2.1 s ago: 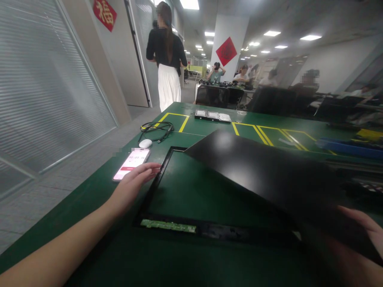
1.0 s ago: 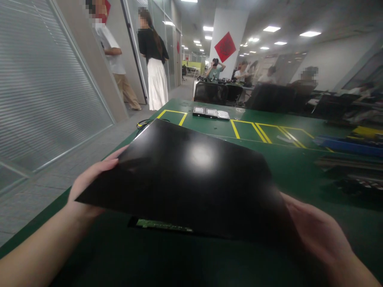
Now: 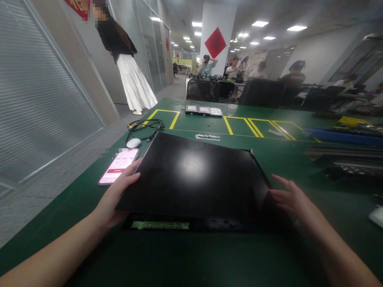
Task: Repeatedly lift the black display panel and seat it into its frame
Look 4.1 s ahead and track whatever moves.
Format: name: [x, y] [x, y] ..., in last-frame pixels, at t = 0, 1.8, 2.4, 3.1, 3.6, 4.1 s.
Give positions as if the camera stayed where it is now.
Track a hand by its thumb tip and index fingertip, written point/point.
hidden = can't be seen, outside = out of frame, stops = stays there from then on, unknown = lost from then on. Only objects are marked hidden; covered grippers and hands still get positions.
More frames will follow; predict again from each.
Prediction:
black display panel: [197, 177] [207, 183] [207, 183] [206, 182] [202, 178] [203, 178]
left hand: [144, 170]/[148, 158] [149, 172]/[153, 163] [148, 172]/[152, 164] [148, 171]/[151, 166] [150, 175]/[151, 162] [151, 178]/[152, 163]
right hand: [288, 177]/[271, 175] [276, 187]/[267, 187] [272, 189]/[266, 188] unknown

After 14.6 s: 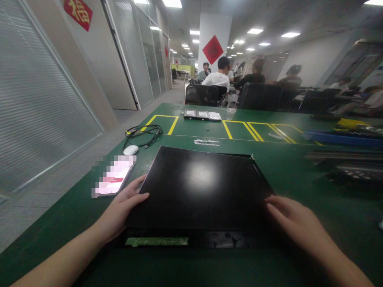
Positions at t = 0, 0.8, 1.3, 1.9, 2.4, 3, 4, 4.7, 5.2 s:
left hand: [153, 192]/[152, 175] [155, 192]/[151, 173] [147, 183]/[149, 172] [151, 186]/[151, 170] [149, 188]/[152, 175] [152, 193]/[155, 183] [152, 213]/[161, 197] [142, 228]/[160, 209] [140, 226]/[160, 212]
right hand: [269, 204]/[265, 203] [268, 204]/[265, 204] [268, 204]/[265, 204] [269, 204]/[265, 204] [271, 203]/[267, 203] [271, 203]/[269, 203] [272, 202]/[271, 202] [268, 205]/[261, 195] [267, 210]/[257, 201]

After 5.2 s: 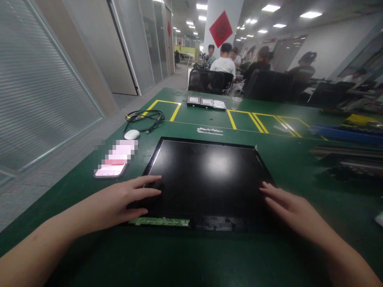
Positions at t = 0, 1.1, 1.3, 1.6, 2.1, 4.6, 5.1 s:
left hand: [143, 207]/[162, 195] [147, 184]/[153, 170] [146, 184]/[152, 171] [147, 182]/[150, 175] [145, 181]/[153, 176] [145, 179]/[152, 166] [144, 173]/[149, 157]
right hand: [267, 199]/[258, 190] [275, 193]/[270, 188] stops

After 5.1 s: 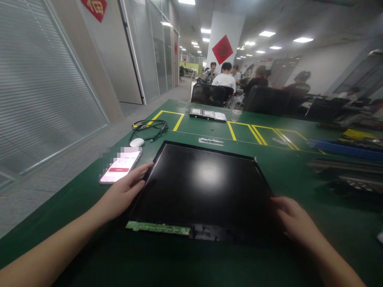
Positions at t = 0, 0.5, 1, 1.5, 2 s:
left hand: [147, 181]/[153, 165] [146, 176]/[151, 168] [157, 185]/[156, 169] [152, 179]/[155, 167] [148, 181]/[152, 161]

